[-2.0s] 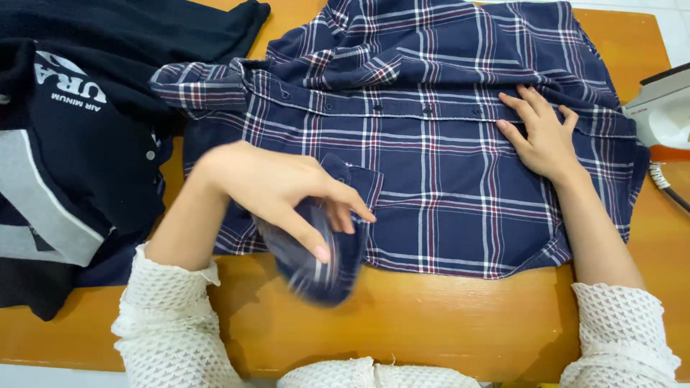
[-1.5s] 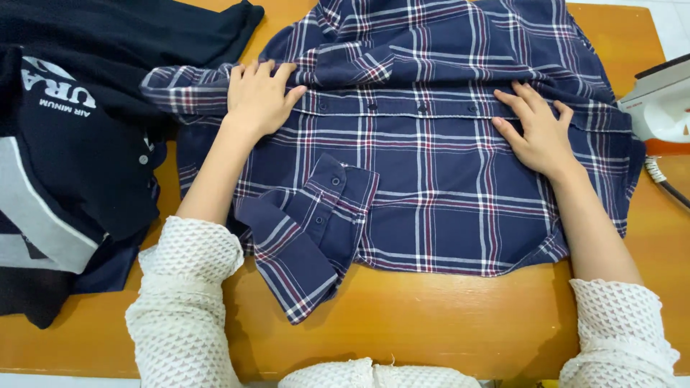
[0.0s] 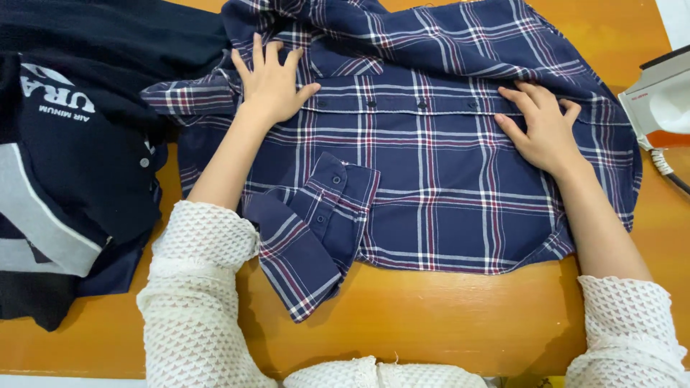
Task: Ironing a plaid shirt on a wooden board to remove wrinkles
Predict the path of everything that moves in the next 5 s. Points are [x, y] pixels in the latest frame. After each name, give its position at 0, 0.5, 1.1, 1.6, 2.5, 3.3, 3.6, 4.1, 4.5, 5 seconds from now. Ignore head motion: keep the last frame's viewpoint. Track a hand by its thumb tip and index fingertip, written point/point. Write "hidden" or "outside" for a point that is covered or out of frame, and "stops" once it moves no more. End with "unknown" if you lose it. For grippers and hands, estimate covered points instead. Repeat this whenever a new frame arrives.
navy plaid shirt: [410, 140] [404, 137] [404, 144] [405, 147] [404, 113] [408, 117] [406, 118] stops
left hand: [313, 86]/[295, 50] [288, 73]/[282, 48] [345, 263]/[370, 231] [384, 238]/[398, 227] [266, 96]/[248, 64] [249, 222]/[241, 146] [252, 220]/[237, 143] [270, 149]/[261, 118] [267, 151]/[260, 122] [276, 180]/[272, 138]
right hand: [499, 121]/[504, 92] [504, 117]/[508, 86] [507, 117]/[512, 88] [513, 124]/[530, 102] [526, 98]/[546, 66] [569, 212]/[593, 147] [575, 215]/[590, 155] [379, 313]/[367, 281] [492, 204]/[480, 184] [508, 158]/[509, 132]

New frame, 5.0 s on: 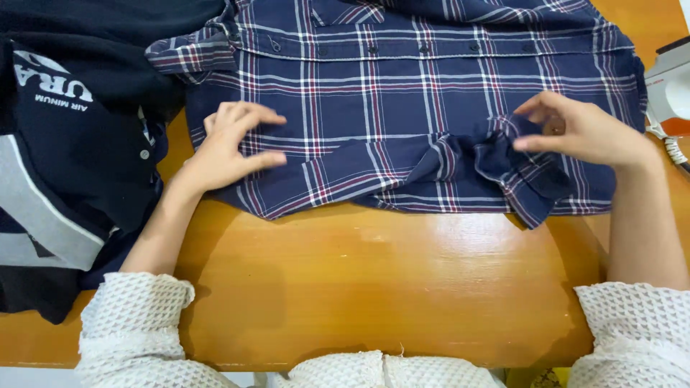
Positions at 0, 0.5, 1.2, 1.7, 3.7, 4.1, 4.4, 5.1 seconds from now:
navy plaid shirt: [412, 100] [414, 101] [420, 102] [421, 103] [412, 116] stops
white and orange iron: [672, 88] [672, 88] [672, 88] [672, 88] hidden [380, 157] [382, 156] [393, 145]
left hand: [285, 162]/[281, 120] [284, 186]/[293, 181] [294, 252]/[305, 244] [282, 148]/[271, 116] [282, 120]/[261, 83] [278, 121]/[272, 86] stops
right hand: [522, 142]/[524, 115] [593, 149]/[589, 130] [554, 214]/[560, 201] [491, 169]/[509, 123] unknown

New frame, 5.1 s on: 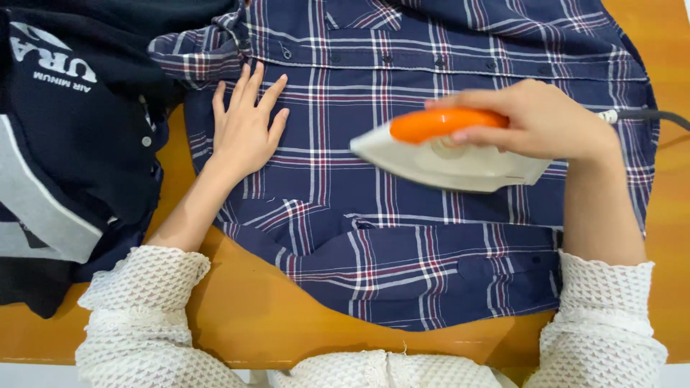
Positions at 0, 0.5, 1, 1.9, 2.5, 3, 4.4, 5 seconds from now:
white and orange iron: [453, 151] [459, 176] [456, 143] [485, 155] [518, 140] [551, 125] [382, 90] [463, 93]
left hand: [285, 113]/[283, 78] [285, 113]/[284, 78] [284, 113]/[282, 78] [284, 114]/[281, 77] [283, 113]/[282, 77] [284, 112]/[283, 76] [294, 90]/[271, 58] [290, 93]/[274, 57]
right hand: [451, 145]/[431, 108] [469, 174]/[436, 141] [456, 133]/[437, 94] [494, 149]/[467, 114] [523, 132]/[506, 99] [561, 107]/[547, 76] [363, 60]/[363, 37] [460, 69]/[452, 47]

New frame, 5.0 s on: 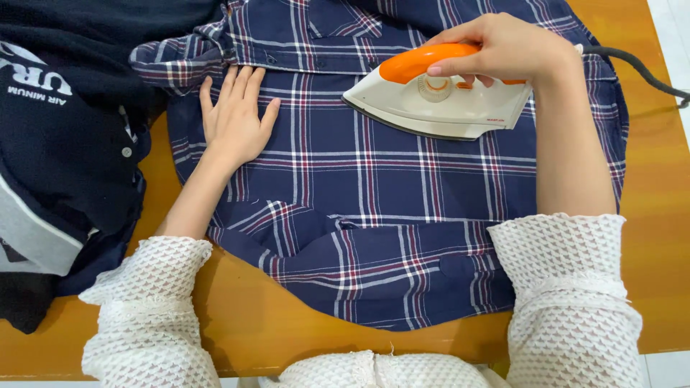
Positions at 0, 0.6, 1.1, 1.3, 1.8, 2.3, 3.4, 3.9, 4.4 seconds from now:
white and orange iron: [440, 95] [435, 115] [429, 85] [421, 85] [430, 91] [545, 99] [440, 100] [474, 136] [467, 114]
left hand: [275, 100]/[257, 67] [274, 100]/[253, 67] [275, 99]/[249, 65] [275, 98]/[250, 66] [259, 95]/[235, 63] [260, 96]/[234, 64] [342, 189]/[316, 122] [324, 170]/[303, 121] [278, 119]/[260, 81]
right hand: [437, 72]/[428, 51] [423, 90]/[424, 66] [420, 58]/[433, 33] [408, 56]/[422, 34] [415, 70]/[422, 51] [548, 72]/[554, 62] [434, 77]/[439, 61] [476, 127]/[472, 100] [462, 93]/[469, 66]

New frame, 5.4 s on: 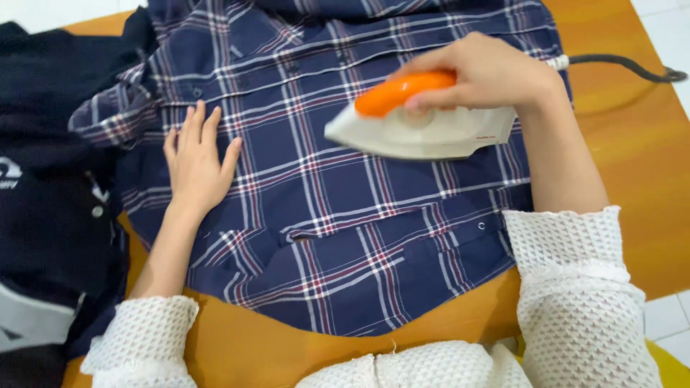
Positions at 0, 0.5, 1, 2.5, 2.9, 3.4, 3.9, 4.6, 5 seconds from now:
white and orange iron: [420, 121] [491, 78] [502, 108] [449, 118] [441, 141] [410, 153] [371, 143] [327, 174] [307, 147]
left hand: [239, 143]/[215, 110] [238, 141]/[216, 109] [240, 141]/[215, 110] [241, 143]/[219, 112] [241, 143]/[219, 113] [240, 143]/[218, 112] [239, 143]/[217, 111] [224, 141]/[217, 111] [210, 139]/[214, 111]
right hand: [409, 108]/[399, 75] [484, 58]/[487, 33] [504, 99]/[496, 73] [447, 107]/[447, 76] [441, 138]/[428, 107] [413, 145]/[389, 119] [363, 140]/[347, 108] [315, 165]/[297, 137] [284, 139]/[284, 106]

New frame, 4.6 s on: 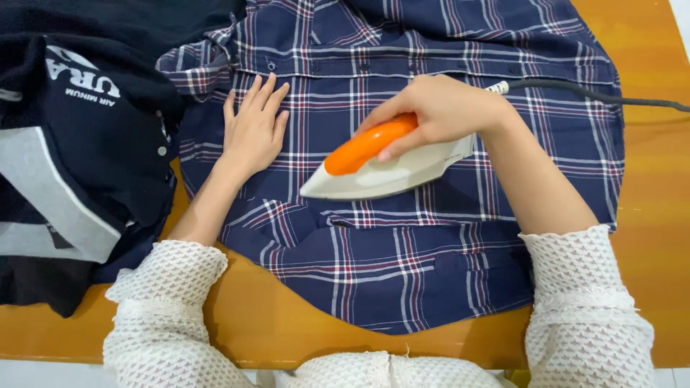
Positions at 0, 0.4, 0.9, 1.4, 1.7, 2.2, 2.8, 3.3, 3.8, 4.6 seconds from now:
white and orange iron: [386, 164] [371, 134] [376, 156] [431, 178] [480, 161] [568, 130] [580, 118] [535, 137] [460, 131] [385, 129]
right hand: [378, 153]/[363, 123] [353, 122]/[357, 91] [362, 153]/[366, 123] [425, 177]/[417, 144] [479, 155]/[475, 122] [572, 107]/[584, 85] [586, 99]/[598, 78] [543, 129]/[536, 105] [459, 122]/[450, 95] [375, 116]/[374, 86]

